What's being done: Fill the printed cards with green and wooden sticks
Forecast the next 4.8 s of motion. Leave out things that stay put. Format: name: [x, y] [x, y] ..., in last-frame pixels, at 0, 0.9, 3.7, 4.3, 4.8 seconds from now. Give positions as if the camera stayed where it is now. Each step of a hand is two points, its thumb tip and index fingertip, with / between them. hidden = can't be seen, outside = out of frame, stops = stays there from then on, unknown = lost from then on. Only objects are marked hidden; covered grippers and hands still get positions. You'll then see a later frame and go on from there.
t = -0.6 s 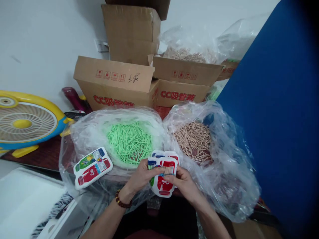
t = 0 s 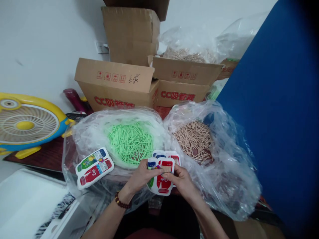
printed cola and lime soda card pouch: [161, 176] [163, 170] [136, 169] stops
printed cola and lime soda card pouch: [94, 167] [94, 167] hidden [83, 163] [84, 168]
left hand: [164, 169]/[165, 166] [152, 172]/[149, 157] unknown
right hand: [164, 174]/[163, 166] [174, 165]/[178, 157] [127, 149]/[126, 153] [127, 149]/[128, 150] [126, 152]/[127, 152]

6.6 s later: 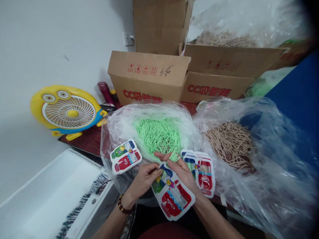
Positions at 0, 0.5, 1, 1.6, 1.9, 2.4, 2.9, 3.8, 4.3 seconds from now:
printed cola and lime soda card pouch: [171, 190] [169, 185] [168, 182] [173, 169] [176, 170] [176, 176] [155, 182] [168, 186] [172, 188]
bunch of green sticks: [171, 159] [163, 163] [160, 166] [166, 162] [168, 161] [168, 166] [148, 174] [159, 174] [163, 173]
left hand: [162, 171]/[162, 176] [161, 168]/[162, 170] [162, 162]/[160, 169] [166, 165]/[169, 161] [169, 164]/[170, 164] [170, 173]/[171, 170] [150, 180]/[152, 177] [160, 180]/[164, 176] [164, 182]/[167, 176]
right hand: [170, 160]/[166, 157] [165, 162]/[157, 151] [166, 166]/[161, 145] [173, 160]/[181, 167] [179, 162]/[181, 165] [182, 156]/[183, 163] [164, 148]/[163, 150] [178, 146]/[178, 150] [167, 160]/[168, 160]

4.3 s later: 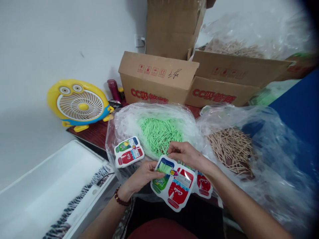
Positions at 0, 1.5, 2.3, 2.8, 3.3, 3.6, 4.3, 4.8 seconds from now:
printed cola and lime soda card pouch: [172, 183] [195, 187] [207, 191] [202, 189] [207, 194] stops
bunch of wooden sticks: hidden hidden hidden hidden [243, 159] [251, 156] [244, 157] [243, 161]
left hand: [166, 176]/[169, 172] [199, 177]/[196, 175] [214, 182]/[207, 181] [206, 180]/[202, 179] [213, 185]/[207, 183] [217, 186]/[210, 184] [214, 187]/[208, 184] [214, 185]/[210, 185]
right hand: [170, 157]/[170, 157] [203, 171]/[205, 176] [221, 146]/[221, 146] [222, 148]/[221, 148] [236, 154]/[239, 157] [247, 153]/[242, 155] [239, 156]/[236, 153] [239, 155]/[235, 155]

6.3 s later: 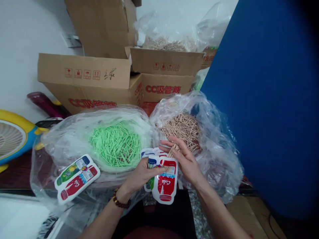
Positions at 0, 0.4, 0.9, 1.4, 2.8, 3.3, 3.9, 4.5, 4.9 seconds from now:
printed cola and lime soda card pouch: [162, 179] [157, 171] [154, 168] [152, 171] [153, 182] [154, 183] [154, 183] [149, 181] [141, 174]
bunch of wooden sticks: [170, 153] [162, 163] [159, 160] [157, 163] [159, 175] [159, 175] [158, 174] [153, 173] [145, 167]
left hand: [167, 170]/[168, 166] [160, 161]/[161, 161] [153, 160]/[150, 156] [153, 162]/[155, 161] [155, 175]/[158, 172] [155, 169]/[156, 174] [155, 169]/[157, 173] [150, 168]/[152, 170] [139, 164]/[139, 163]
right hand: [174, 151]/[170, 140] [165, 162]/[161, 151] [157, 167]/[157, 160] [154, 171]/[154, 165] [166, 146]/[167, 140] [162, 152]/[164, 149] [161, 156]/[162, 154] [155, 155]/[151, 164] [148, 169]/[144, 164]

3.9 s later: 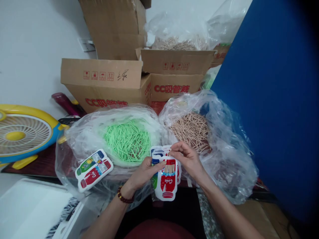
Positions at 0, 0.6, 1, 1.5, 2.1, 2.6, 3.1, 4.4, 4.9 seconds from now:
printed cola and lime soda card pouch: [165, 177] [159, 176] [149, 170] [166, 169] [163, 171] [155, 168] stops
printed cola and lime soda card pouch: [94, 170] [94, 170] [94, 170] [94, 170] [93, 169] [94, 170] [92, 170] [81, 162] [83, 163]
bunch of wooden sticks: [169, 169] [164, 167] [156, 162] hidden hidden hidden hidden hidden hidden
left hand: [166, 164]/[168, 168] [162, 163]/[163, 165] [151, 159]/[150, 158] [155, 168]/[152, 153] [99, 162]/[101, 157] [91, 159]/[88, 159] [87, 156]/[86, 158] [71, 153]/[75, 152] [69, 158]/[75, 155]
right hand: [172, 152]/[173, 150] [166, 151]/[162, 159] [160, 164]/[156, 159] [175, 160]/[180, 155] [164, 162]/[165, 157] [134, 147]/[135, 149] [112, 143]/[112, 144] [120, 145]/[122, 144] unknown

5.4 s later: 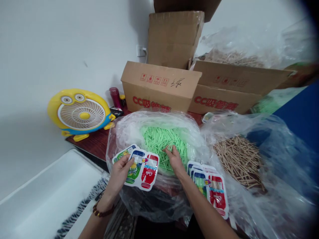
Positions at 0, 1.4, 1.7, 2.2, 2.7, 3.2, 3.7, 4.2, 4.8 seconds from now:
printed cola and lime soda card pouch: [142, 169] [169, 190] [170, 192] [175, 201] [180, 200] [182, 188] [184, 178] [176, 169] [179, 166]
bunch of green sticks: [170, 147] [181, 154] [172, 162] [192, 158] [191, 165] [182, 164] [175, 166] [170, 161] [170, 157]
left hand: [135, 159]/[136, 156] [163, 168]/[159, 174] [165, 170]/[158, 174] [168, 173]/[163, 182] [171, 174]/[169, 181] [172, 170]/[170, 174] [172, 161]/[172, 164] [166, 157]/[166, 162] [173, 162]/[173, 157]
right hand: [167, 149]/[164, 147] [183, 148]/[181, 148] [171, 164]/[171, 167] [198, 150]/[196, 149] [193, 159]/[191, 160] [187, 158]/[180, 151] [178, 152]/[175, 150] [178, 141]/[175, 143] [180, 154]/[182, 157]

